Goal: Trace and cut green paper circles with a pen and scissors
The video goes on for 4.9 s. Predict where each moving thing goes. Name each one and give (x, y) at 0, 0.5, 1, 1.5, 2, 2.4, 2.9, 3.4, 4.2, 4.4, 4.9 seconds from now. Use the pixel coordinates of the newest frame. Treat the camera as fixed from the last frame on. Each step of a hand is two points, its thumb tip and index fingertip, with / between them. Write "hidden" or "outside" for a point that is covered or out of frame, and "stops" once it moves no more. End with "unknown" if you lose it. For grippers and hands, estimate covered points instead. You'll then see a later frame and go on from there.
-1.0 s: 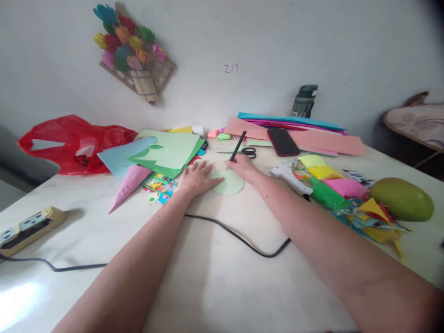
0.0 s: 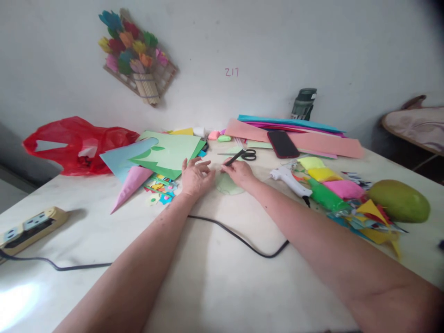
black pen: (234, 158) (246, 149) (242, 152) (236, 153) (232, 155) stops
left hand: (213, 171)/(213, 176) (228, 183)/(223, 173) (220, 176)/(212, 165) (224, 181)/(212, 164) (222, 182)/(213, 168) stops
right hand: (222, 167)/(220, 167) (230, 155)/(231, 157) (222, 159)/(224, 161) (220, 165)/(220, 166) (216, 169)/(217, 169) (215, 169)/(216, 170) (215, 169)/(216, 170) (214, 170)/(216, 171) (215, 169)/(217, 170) stops

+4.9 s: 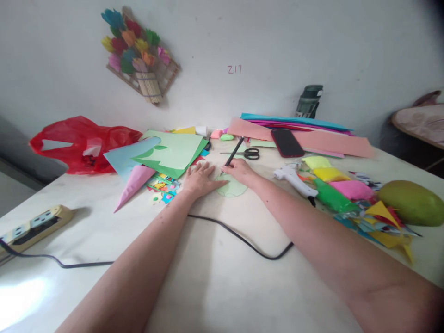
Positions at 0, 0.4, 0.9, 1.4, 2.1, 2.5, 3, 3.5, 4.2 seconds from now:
left hand: (225, 182)/(215, 168) (226, 182)/(215, 168) (226, 182)/(215, 167) (220, 176)/(216, 167) (218, 176)/(214, 166) (223, 181)/(214, 164) stops

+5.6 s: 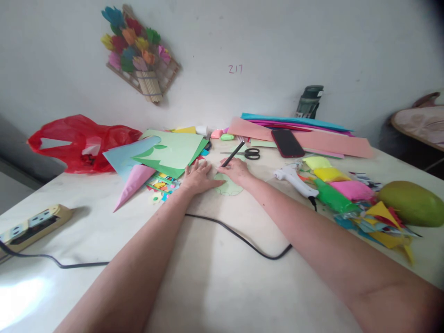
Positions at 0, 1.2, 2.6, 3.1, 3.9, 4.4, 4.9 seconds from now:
black pen: (232, 155) (235, 153) (237, 151) (243, 151) (239, 153) (239, 151) (235, 151)
right hand: (216, 168)/(219, 168) (218, 167)/(220, 167) (222, 165)/(222, 166) (226, 159)/(226, 161) (224, 162)/(224, 163) (221, 160)/(222, 162) (219, 164)/(220, 164)

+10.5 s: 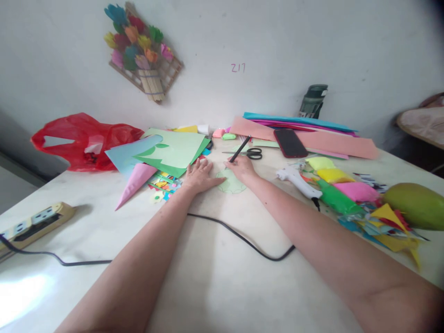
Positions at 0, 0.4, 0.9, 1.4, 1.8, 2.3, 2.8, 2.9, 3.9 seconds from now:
black pen: (239, 150) (244, 150) (238, 155) (252, 146) (240, 153) (245, 147) (236, 154) stops
left hand: (224, 179)/(212, 163) (218, 170)/(213, 160) (220, 173)/(219, 178) (222, 175)/(211, 162) (224, 179)/(214, 164) stops
right hand: (224, 163)/(225, 163) (227, 158)/(226, 159) (224, 162)/(224, 164) (231, 150)/(232, 153) (227, 161)/(227, 165) (225, 155)/(225, 157) (219, 167)/(220, 167) (219, 167)/(220, 167) (218, 169)/(220, 170)

